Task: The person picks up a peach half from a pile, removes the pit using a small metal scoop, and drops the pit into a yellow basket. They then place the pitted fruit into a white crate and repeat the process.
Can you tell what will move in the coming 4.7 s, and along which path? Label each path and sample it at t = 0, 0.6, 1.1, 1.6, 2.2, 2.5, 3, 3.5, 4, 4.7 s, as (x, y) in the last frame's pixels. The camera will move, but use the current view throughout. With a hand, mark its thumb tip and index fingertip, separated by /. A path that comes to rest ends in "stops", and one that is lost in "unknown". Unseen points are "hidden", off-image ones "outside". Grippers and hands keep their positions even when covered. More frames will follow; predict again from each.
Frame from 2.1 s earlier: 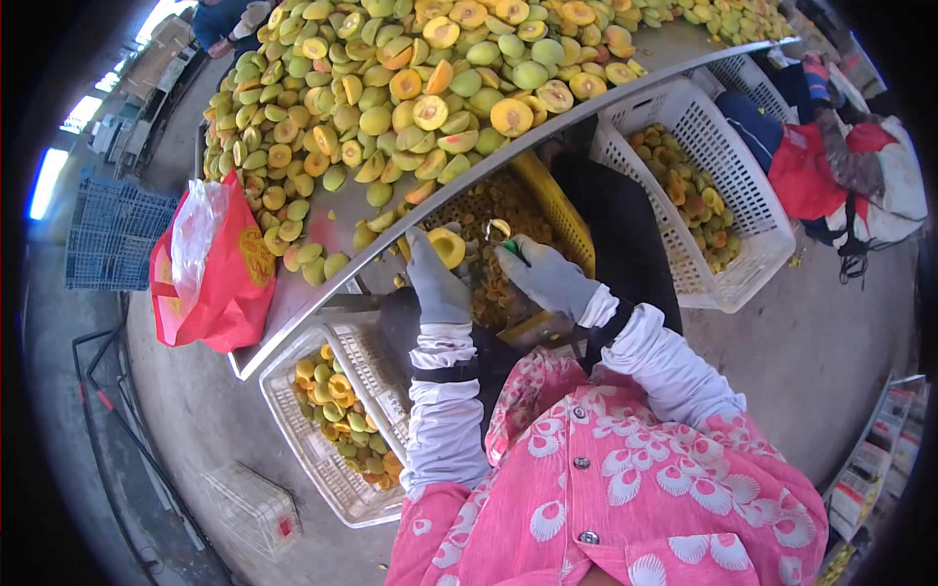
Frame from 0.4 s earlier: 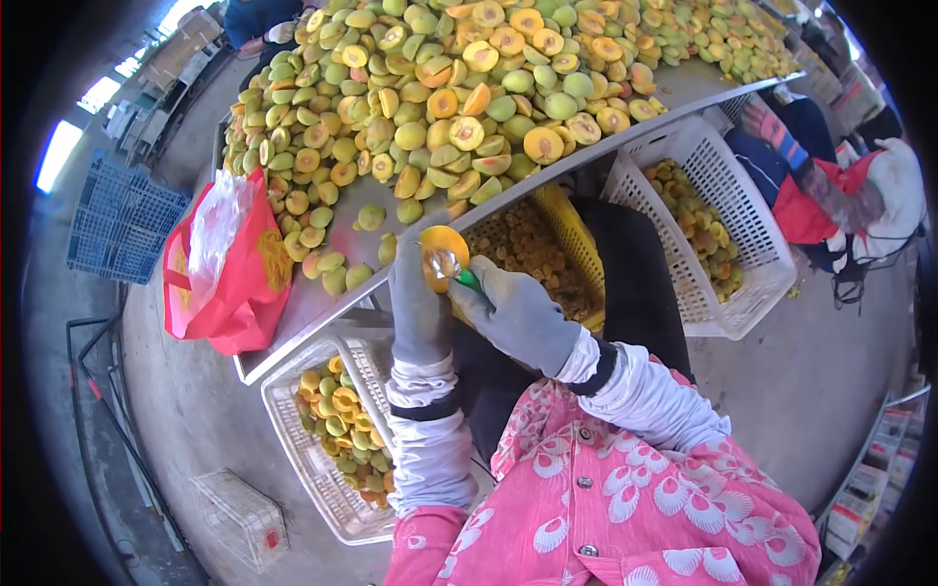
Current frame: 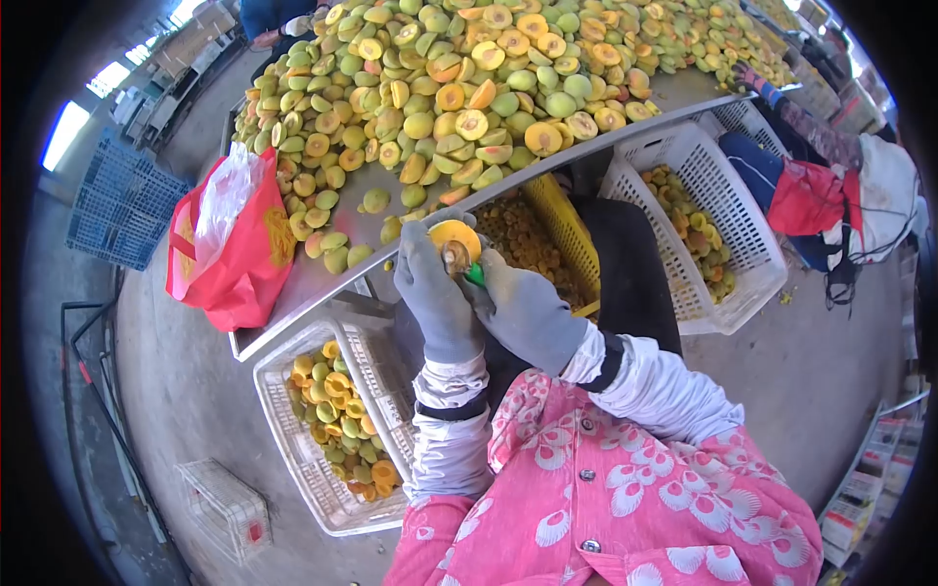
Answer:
metal pitting scoop with green handle: (467, 268) (473, 264) (504, 309) (505, 276) (493, 276) (539, 276) (525, 256) (459, 253) (475, 282) (483, 268)
orange-fleshed peach half: (453, 243) (478, 252) (467, 257) (459, 276) (469, 279) (378, 355) hidden hidden hidden hidden
yellow-green peach half: (375, 201) (375, 201) (375, 201) (375, 201) (375, 201) (375, 201) (399, 211) (442, 231) (462, 253) (483, 255)
left hand: (410, 229)/(454, 217) (444, 214)/(486, 225) (456, 249)/(457, 228) (454, 269)/(459, 262) (465, 265)/(460, 264) (377, 351)/(362, 343) (391, 197)/(375, 181) (405, 220)/(447, 210) (423, 230)/(466, 231) (459, 231)/(502, 243)
right hand: (472, 287)/(484, 272) (475, 280)/(492, 321) (494, 270)/(486, 298) (497, 297)/(501, 298) (493, 296)/(506, 282) (536, 282)/(544, 275) (518, 261)/(527, 267) (450, 266)/(468, 266) (462, 286)/(475, 306) (486, 268)/(507, 308)

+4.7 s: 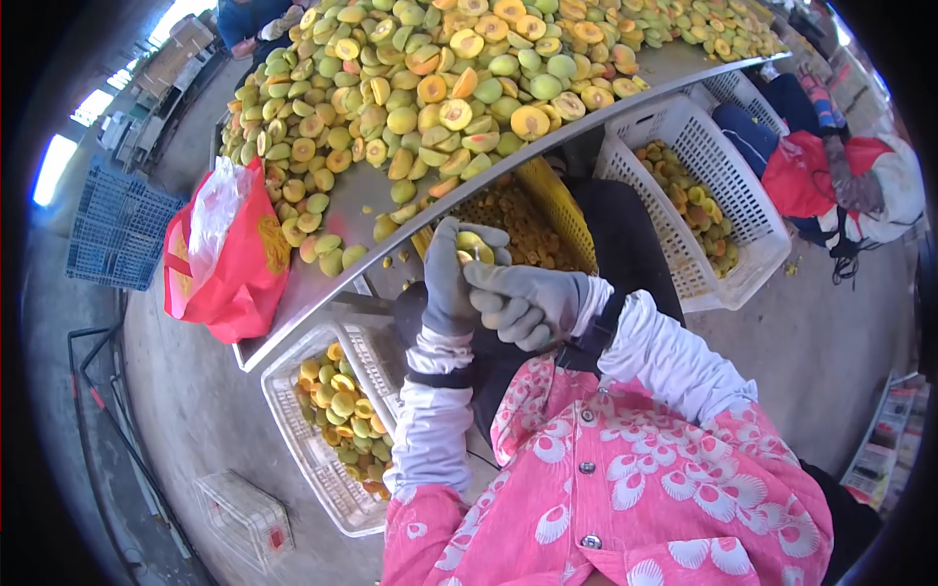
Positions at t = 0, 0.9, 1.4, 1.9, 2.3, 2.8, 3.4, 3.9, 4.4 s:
metal pitting scoop with green handle: (473, 261) (509, 269) (528, 249) (472, 237) (469, 292) (466, 309) (456, 294) (460, 279) (454, 271)
yellow-green peach half: (472, 248) (378, 343) hidden hidden hidden hidden hidden hidden hidden
large orange-fleshed peach half: hidden hidden hidden (439, 241) (443, 279) (448, 285) (439, 266) (444, 254) (433, 241)
left hand: (446, 224)/(492, 233) (363, 334)/(362, 329) (410, 154)/(396, 149) (435, 237)/(412, 212) (413, 264)/(432, 241) (400, 256)/(431, 242) (394, 244)/(437, 239) (394, 225)/(441, 221) (378, 217)/(422, 205)
right hand: (476, 260)/(501, 300) (497, 277)/(514, 285) (520, 253)/(524, 257) (458, 236)/(449, 258) (463, 306)/(482, 294) (451, 324)/(470, 323) (444, 311)/(459, 330) (440, 291)/(471, 339) (436, 299)/(461, 335)

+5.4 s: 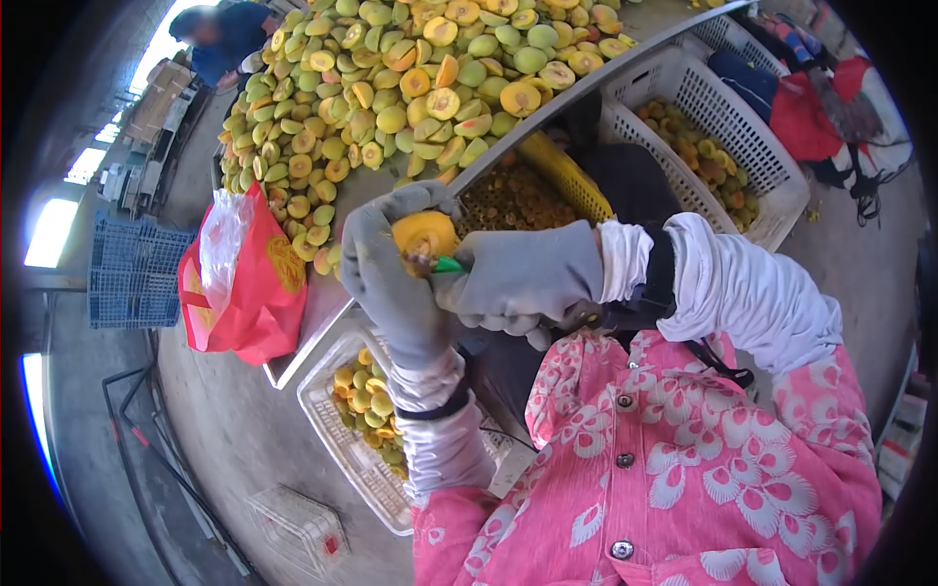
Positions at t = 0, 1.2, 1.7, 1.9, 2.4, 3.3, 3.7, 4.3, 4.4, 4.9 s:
metal pitting scoop with green handle: (441, 264) (500, 234) (500, 228) (528, 232) (527, 218) (561, 259) (559, 251) (502, 296) (507, 304) (510, 259)
large orange-fleshed peach half: (425, 239) (440, 245) (471, 254) (395, 333) hidden hidden hidden hidden hidden hidden
small yellow peach half: hidden hidden hidden hidden hidden (439, 252) (467, 268) (476, 287) (480, 288) hidden
left hand: (369, 215)/(404, 198) (417, 228)/(431, 214) (459, 238)/(453, 228) (385, 329)/(372, 320) (407, 191)/(394, 182) (402, 242)/(434, 219) (424, 259)/(452, 224) (424, 284)/(457, 244) (427, 281)/(466, 244) (399, 311)/(402, 312)
right hand: (465, 326)/(477, 336) (488, 263)/(503, 275) (513, 237)/(522, 227) (527, 237)/(541, 236) (525, 219)/(539, 219) (562, 288)/(578, 276) (563, 266)/(575, 258) (502, 313)/(513, 297) (502, 318)/(514, 319) (526, 266)/(550, 301)

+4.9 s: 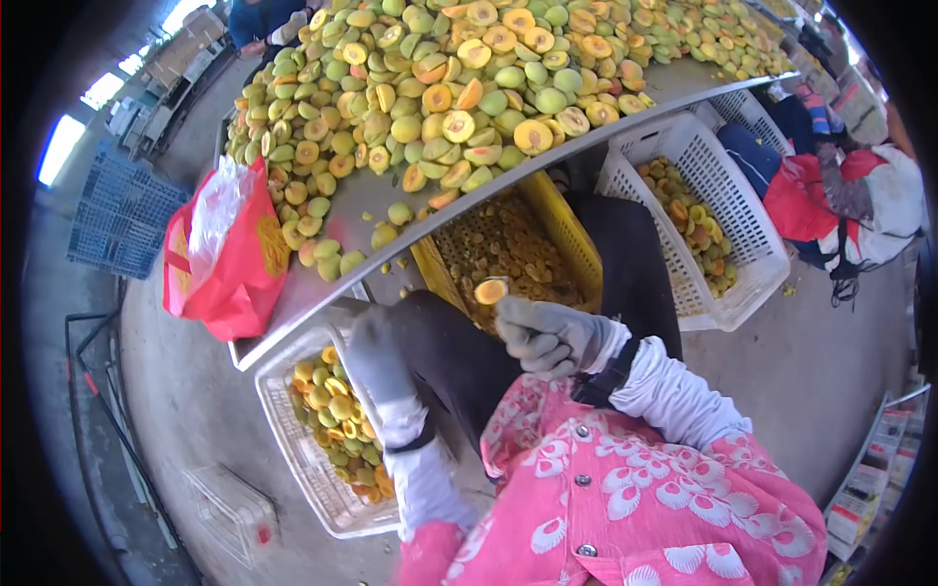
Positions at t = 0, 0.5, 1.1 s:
metal pitting scoop with green handle: (497, 292) (539, 265) (470, 272)
left hand: (378, 318)/(380, 320) (415, 174)/(403, 167) (424, 233)/(455, 225)
right hand: (511, 300)/(527, 337) (538, 261)/(524, 303) (468, 284)/(485, 280)

